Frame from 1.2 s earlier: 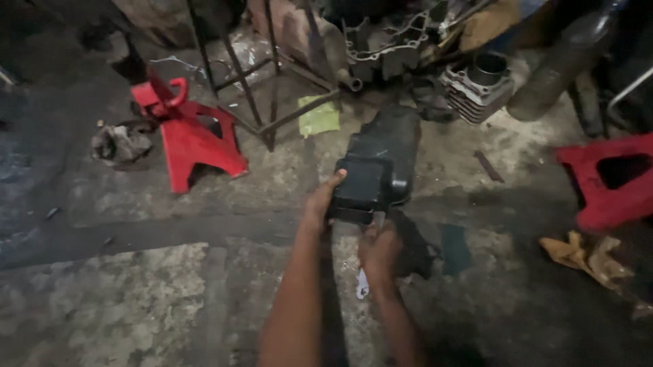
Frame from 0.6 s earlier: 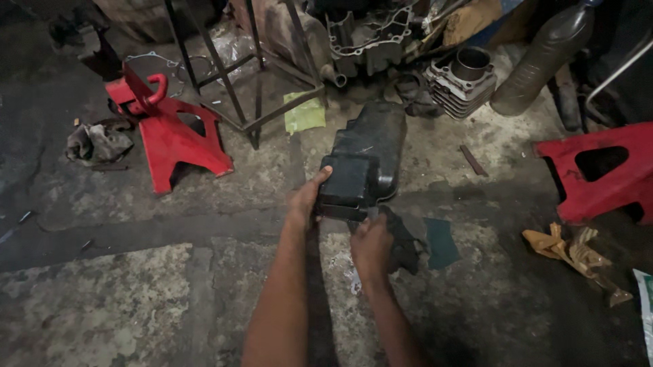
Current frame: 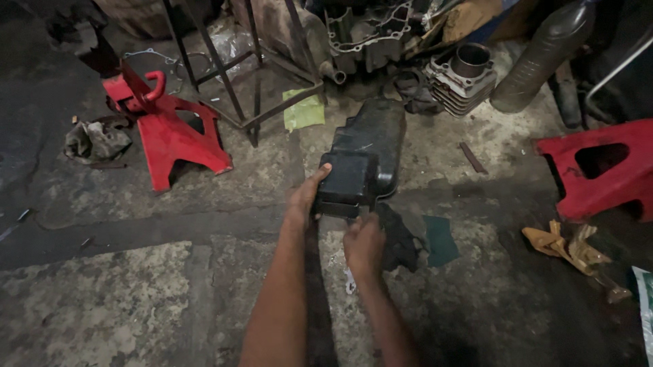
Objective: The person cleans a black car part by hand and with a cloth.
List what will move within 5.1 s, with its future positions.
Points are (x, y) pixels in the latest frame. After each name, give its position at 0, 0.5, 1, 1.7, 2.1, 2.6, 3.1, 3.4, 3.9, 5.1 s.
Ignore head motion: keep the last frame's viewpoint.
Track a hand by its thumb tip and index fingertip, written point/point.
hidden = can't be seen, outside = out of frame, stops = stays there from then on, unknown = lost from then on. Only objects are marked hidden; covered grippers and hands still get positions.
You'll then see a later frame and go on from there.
left hand: (330, 167)/(325, 185) (331, 168)/(323, 186) (330, 165)/(322, 184) (371, 168)/(323, 154) (377, 171)/(316, 156) stops
right hand: (358, 220)/(363, 221) (360, 218)/(365, 221) (363, 218)/(367, 220) (369, 223)/(358, 229) (369, 212)/(369, 213) (377, 208)/(374, 213) stops

